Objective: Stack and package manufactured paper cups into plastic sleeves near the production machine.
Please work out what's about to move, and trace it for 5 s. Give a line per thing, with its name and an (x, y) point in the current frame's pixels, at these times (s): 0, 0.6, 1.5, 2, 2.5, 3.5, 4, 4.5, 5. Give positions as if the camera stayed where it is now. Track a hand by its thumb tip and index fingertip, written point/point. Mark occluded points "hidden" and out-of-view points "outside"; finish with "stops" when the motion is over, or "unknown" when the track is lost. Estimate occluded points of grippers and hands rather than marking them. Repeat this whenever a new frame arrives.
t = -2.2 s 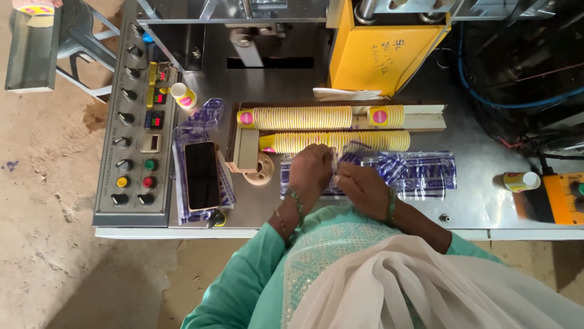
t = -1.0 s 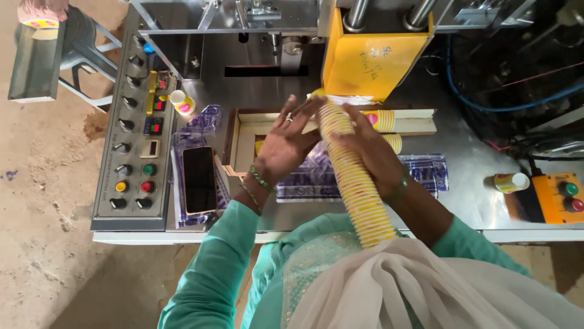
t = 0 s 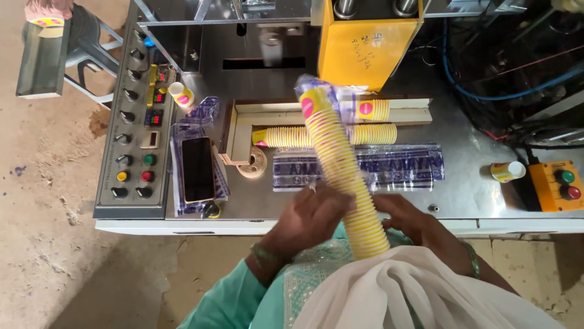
long stack of yellow paper cups: (342, 169) (311, 141) (371, 161) (471, 147) (347, 179) (347, 184) outside hidden hidden
long stack of yellow paper cups: (306, 136) (306, 136) (306, 136) (306, 136) (306, 136) (306, 136) (306, 136) (306, 136) (293, 144)
clear plastic sleeve with purple print: (333, 142) (316, 141) (381, 164) (469, 147) (349, 164) (355, 170) outside hidden hidden
left hand: (345, 207)/(350, 200) (428, 243)/(447, 230) (378, 166)/(382, 140) (330, 116)/(347, 108) (367, 148)/(358, 132) (367, 193)/(370, 157) (164, 287)/(163, 277) (166, 253)/(154, 253) (276, 156)/(279, 130)
right hand: (391, 236)/(373, 194) (373, 167)/(375, 129) (412, 175)/(402, 181) (367, 141)/(363, 140) (384, 138)/(376, 140) (382, 119)/(383, 111) unknown

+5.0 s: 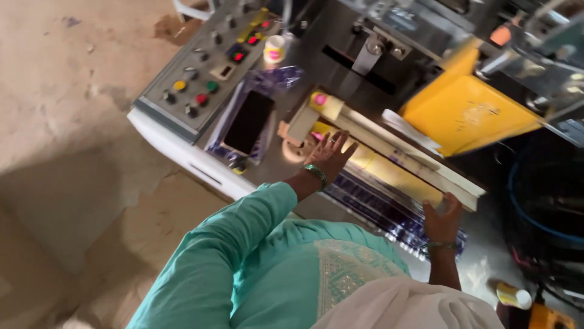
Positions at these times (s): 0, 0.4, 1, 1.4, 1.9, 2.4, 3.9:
long stack of yellow paper cups: (379, 166) (422, 159) (432, 131) (420, 121) (417, 117) (396, 123) (375, 127)
medium stack of yellow paper cups: hidden hidden hidden hidden (467, 168) (451, 162) (466, 180)
left hand: (338, 162)/(357, 142) (363, 156)/(380, 141) (384, 151)/(397, 144) (419, 160)/(421, 147) (407, 163)/(417, 148) (420, 159)/(423, 143) (363, 199)/(363, 196)
right hand: (427, 200)/(449, 192) (456, 206)/(471, 196) (441, 179)/(462, 163) (417, 170)/(436, 151) (444, 184)/(467, 167) (418, 167)/(440, 152) (423, 248)/(428, 248)

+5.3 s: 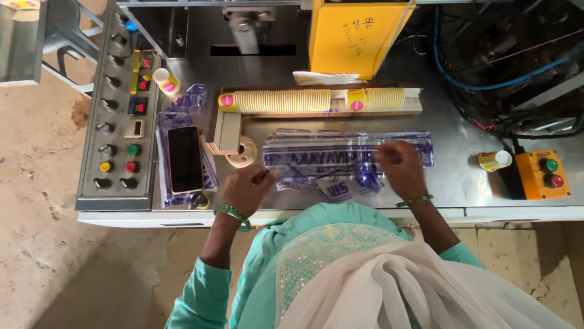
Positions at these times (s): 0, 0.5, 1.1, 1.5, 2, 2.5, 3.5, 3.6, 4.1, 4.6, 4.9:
long stack of yellow paper cups: (276, 101) (276, 101) (276, 101) (276, 101) (276, 101) (276, 101) (276, 101) (276, 101) (277, 105) (307, 133) (320, 135)
clear plastic sleeve with purple print: (328, 181) (308, 161) (328, 165) (339, 178) (338, 182) (336, 179) (324, 177) (323, 173) (285, 128) (277, 136) (285, 116)
left hand: (277, 175)/(261, 183) (290, 169)/(286, 156) (304, 160)/(286, 159) (321, 173)/(315, 164) (319, 169)/(309, 171) (318, 166)/(306, 168) (318, 151)/(315, 140) (317, 148)/(319, 144) (244, 116)/(239, 117) (280, 119)/(283, 117) (272, 76)/(275, 69)
right hand: (375, 157)/(379, 149) (317, 149)/(309, 131) (331, 130)/(330, 112) (329, 155)/(326, 146) (325, 150)/(323, 129) (327, 150)/(329, 139) (329, 155)/(330, 160) (328, 155)/(332, 162) (317, 107)/(329, 102) (308, 135)/(309, 102) (304, 104)/(305, 57)

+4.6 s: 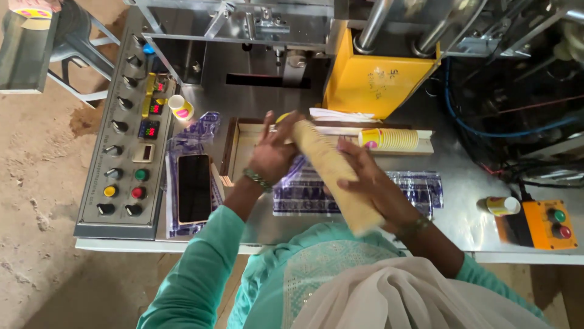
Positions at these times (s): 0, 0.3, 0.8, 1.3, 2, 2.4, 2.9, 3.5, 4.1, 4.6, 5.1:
long stack of yellow paper cups: (330, 172) (354, 192) (357, 219) (370, 232) (366, 241) (330, 236) (406, 240) (406, 244) (371, 245) (377, 252) (342, 269)
clear plastic sleeve with purple print: (297, 169) (314, 165) (315, 127) (350, 141) (361, 213) (329, 231) (413, 228) (409, 218) (373, 226) (372, 235) (348, 255)
left hand: (301, 153)/(303, 150) (304, 118)/(308, 112) (345, 164)/(360, 153) (366, 206)/(368, 197) outside/(384, 322) (417, 273)/(417, 265) (388, 240)/(398, 189) (397, 213)/(401, 190) (375, 201)/(379, 191) (364, 230)/(365, 209) (340, 207)/(347, 221)
right hand: (337, 182)/(337, 143) (342, 157)/(344, 106) (351, 190)/(345, 164) (368, 167)/(342, 165) (413, 294)/(410, 290) (390, 256)/(387, 232) (406, 221)/(395, 216) (490, 173)/(479, 176) (406, 209)/(395, 209) (382, 214)/(385, 195) (379, 204)/(372, 183)

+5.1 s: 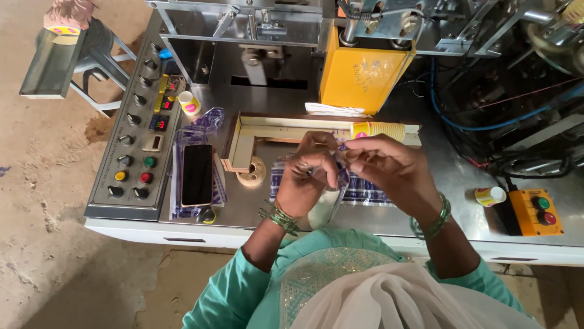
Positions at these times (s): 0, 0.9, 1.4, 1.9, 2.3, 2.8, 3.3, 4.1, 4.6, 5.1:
long stack of yellow paper cups: (326, 203) (242, 204) outside outside hidden hidden hidden hidden hidden hidden
medium stack of yellow paper cups: (378, 131) (373, 149) (268, 136) stops
clear plastic sleeve with purple print: (330, 190) (241, 205) outside outside hidden hidden hidden hidden hidden hidden
clear plastic sleeve with purple print: hidden hidden hidden hidden (342, 197) (346, 198) (355, 197) (339, 186) (355, 194) (360, 188)
left hand: (328, 171)/(333, 177) (274, 242)/(248, 218) outside/(124, 322) outside (295, 215)/(298, 199) (317, 201)/(315, 194) (342, 199)/(337, 190) (291, 182)/(289, 171) (336, 188)/(334, 176) (347, 191)/(332, 194)
right hand: (359, 163)/(353, 145) (400, 146)/(417, 132) unknown

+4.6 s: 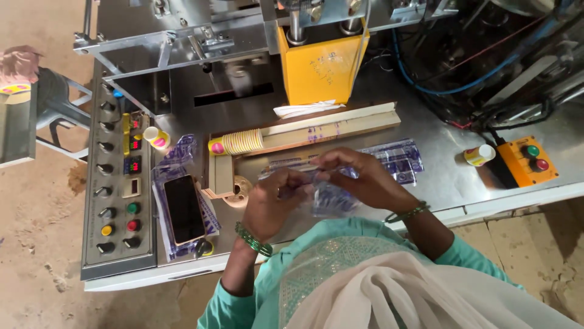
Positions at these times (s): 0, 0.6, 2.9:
clear plastic sleeve with purple print: (328, 192) (331, 186) (292, 177)
left hand: (307, 191)/(302, 178) (318, 192)/(305, 197) (276, 203)/(276, 200)
right hand: (326, 184)/(318, 163) (326, 169)/(327, 154) outside

